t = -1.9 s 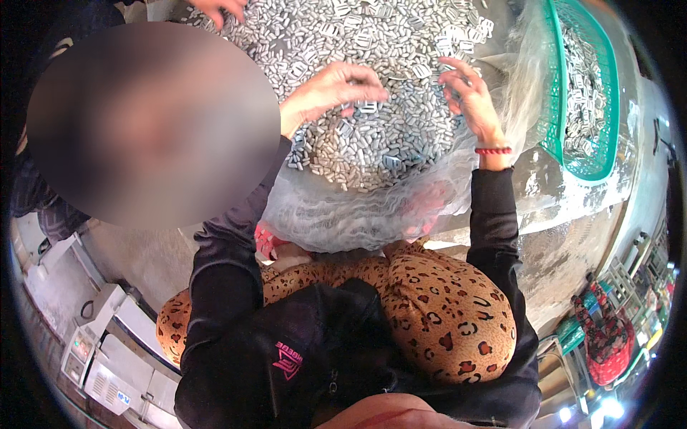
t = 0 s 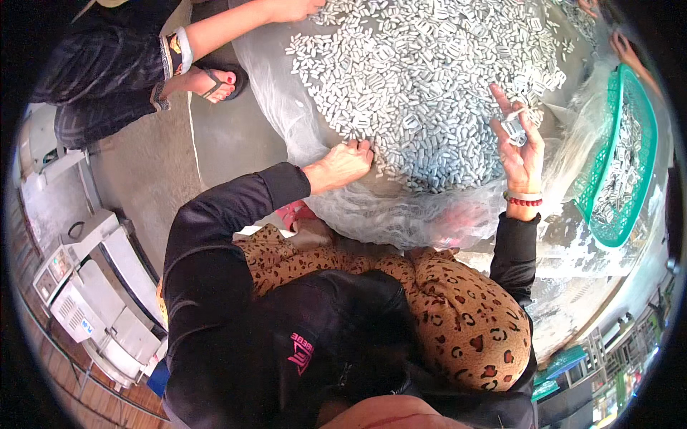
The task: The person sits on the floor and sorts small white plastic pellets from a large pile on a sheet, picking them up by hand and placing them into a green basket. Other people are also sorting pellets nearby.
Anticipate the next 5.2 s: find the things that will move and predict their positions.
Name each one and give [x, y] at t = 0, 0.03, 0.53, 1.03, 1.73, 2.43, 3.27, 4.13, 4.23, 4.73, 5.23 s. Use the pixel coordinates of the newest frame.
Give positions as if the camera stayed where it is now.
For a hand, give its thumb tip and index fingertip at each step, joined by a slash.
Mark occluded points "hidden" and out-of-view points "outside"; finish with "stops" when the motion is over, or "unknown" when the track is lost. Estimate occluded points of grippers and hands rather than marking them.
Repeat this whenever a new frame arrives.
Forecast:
bunch of silver metal buckles: [515, 128] [515, 128] hidden hidden [502, 106] hidden hidden hidden hidden hidden hidden
bunch of silver metal buckles: hidden hidden [363, 77] [381, 43] [371, 43] hidden hidden hidden hidden hidden hidden
left hand: [352, 165]/[356, 155] [354, 166]/[357, 156] [367, 86]/[380, 71] [384, 35]/[384, 39] [368, 52]/[370, 43] [518, 140]/[538, 136] [372, 100]/[369, 83] [417, 40]/[410, 31] [412, 27]/[410, 24] [415, 81]/[410, 64] [393, 18]/[397, 19]
right hand: [524, 112]/[514, 106] [530, 113]/[517, 107] [412, 128]/[419, 113] [512, 105]/[514, 109] [500, 101]/[501, 100] [524, 111]/[506, 86] [430, 90]/[431, 68] [443, 110]/[435, 91] [422, 105]/[421, 84] [476, 84]/[465, 63] [481, 85]/[481, 80]

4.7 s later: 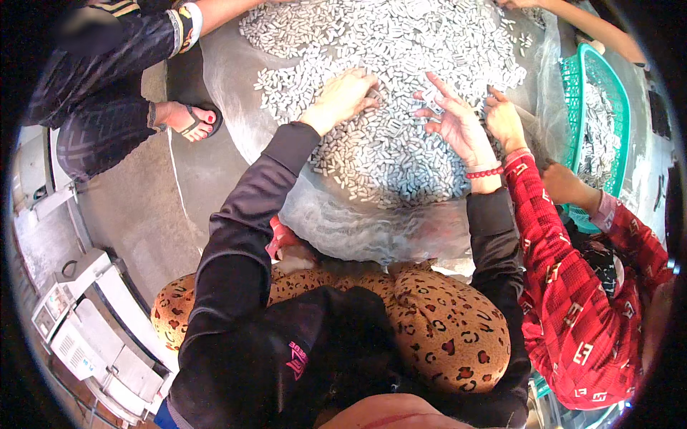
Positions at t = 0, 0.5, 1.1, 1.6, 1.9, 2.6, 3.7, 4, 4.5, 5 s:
bunch of silver metal buckles: hidden [345, 62] [343, 69] [339, 71] [336, 72] [328, 76] [306, 92] [307, 86] [309, 91] [319, 79]
left hand: [381, 103]/[375, 86] [353, 44]/[358, 44] [342, 56]/[349, 53] [394, 78]/[400, 70] [366, 82]/[369, 72] [347, 55]/[357, 55] [313, 93]/[308, 81] [307, 86]/[300, 84] [310, 81]/[314, 77] [313, 54]/[328, 50]
right hand: [438, 98]/[427, 78] [445, 98]/[445, 93] [407, 122]/[400, 113] [438, 107]/[432, 102] [395, 95]/[402, 86] [402, 122]/[409, 119] [453, 95]/[449, 110] [463, 101]/[466, 99] [439, 107]/[441, 95] [440, 119]/[426, 104]

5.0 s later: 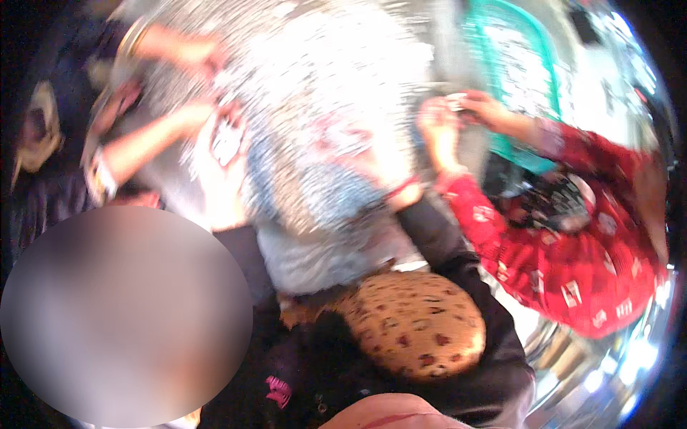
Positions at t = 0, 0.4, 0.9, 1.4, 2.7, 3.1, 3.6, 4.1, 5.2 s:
bunch of silver metal buckles: [227, 140] [348, 136] hidden hidden hidden hidden hidden hidden hidden
bunch of silver metal buckles: hidden hidden hidden hidden hidden hidden [234, 142] hidden [259, 111]
left hand: [214, 120]/[227, 111] [366, 153]/[367, 132] [244, 119]/[244, 105] [288, 157]/[283, 122] [277, 140]/[279, 127] [322, 127]/[319, 117] [227, 126]/[243, 127] [251, 137]/[237, 125] [254, 115]/[263, 104]
right hand: [345, 135]/[329, 125] [360, 114]/[333, 114] [479, 60]/[458, 39] [304, 78]/[300, 54] [344, 112]/[337, 70] [340, 155]/[343, 142] [367, 109]/[371, 102] [301, 93]/[297, 78] [346, 110]/[338, 94]

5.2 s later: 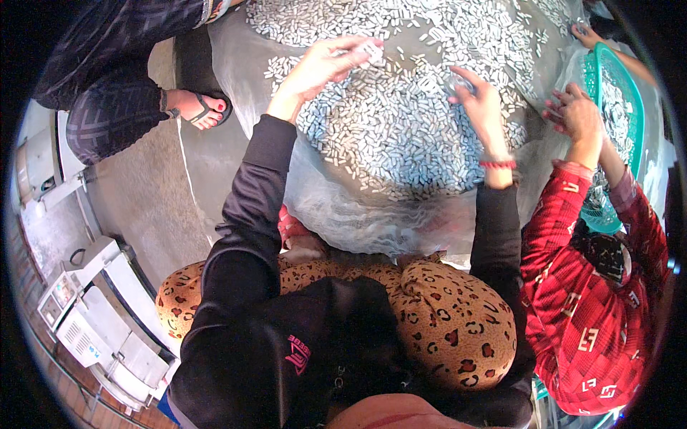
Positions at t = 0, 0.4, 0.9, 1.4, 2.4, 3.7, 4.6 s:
bunch of silver metal buckles: [368, 53] hidden hidden hidden hidden [398, 64] [370, 44]
left hand: [362, 54]/[372, 47] [301, 59]/[304, 70] [448, 81]/[442, 78] [339, 59]/[339, 38] [453, 87]/[454, 72] [409, 60]/[414, 52] [381, 26]/[387, 19]
right hand: [451, 86]/[448, 69] [435, 103]/[443, 100] [478, 86]/[478, 88] [475, 96]/[472, 77] [461, 127]/[456, 135] [460, 100]/[456, 87] [482, 98]/[480, 103]

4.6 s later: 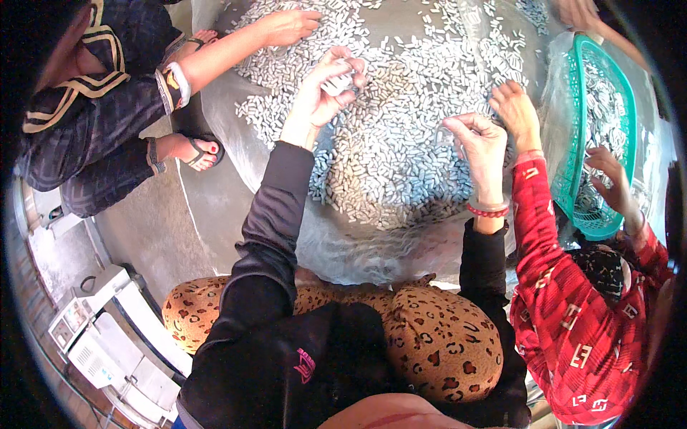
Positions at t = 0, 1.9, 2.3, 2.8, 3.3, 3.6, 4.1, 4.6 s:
bunch of silver metal buckles: [338, 83] [464, 157] [442, 160] [453, 158] [439, 169] [445, 169] [450, 174] [465, 164]
left hand: [346, 63]/[351, 55] [374, 76]/[376, 69] [417, 115]/[402, 100] [342, 96]/[344, 81] [433, 134]/[448, 112] [404, 68]/[405, 50] [419, 95]/[418, 83] [435, 91]/[428, 72]
right hand: [455, 120]/[454, 125] [474, 141]/[465, 138] [479, 133]/[439, 115] [470, 140]/[453, 119] [455, 139]/[436, 127] [462, 146]/[445, 137] [468, 152]/[449, 141] [474, 140]/[457, 130]

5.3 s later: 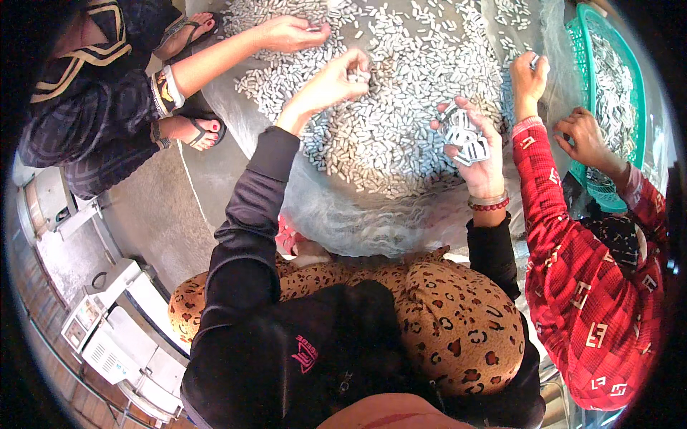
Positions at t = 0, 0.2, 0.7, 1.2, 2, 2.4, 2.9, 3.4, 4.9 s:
bunch of silver metal buckles: [465, 135] [463, 134] [443, 133] [463, 139] [437, 128] [458, 107] hidden hidden hidden
left hand: [367, 86]/[363, 73] [357, 75]/[362, 58] [422, 83]/[423, 54] [376, 76]/[377, 64] [368, 72]/[363, 62] [441, 132]/[479, 111] [349, 27]/[353, 11] [259, 55]/[256, 45] [354, 73]/[360, 65]
right hand: [480, 111]/[456, 98] [485, 108]/[453, 95] [462, 106]/[435, 97] [471, 122]/[459, 107] [463, 105]/[429, 90] [482, 85]/[457, 69] [620, 91]/[607, 56] [459, 136]/[462, 108] [385, 40]/[400, 39]

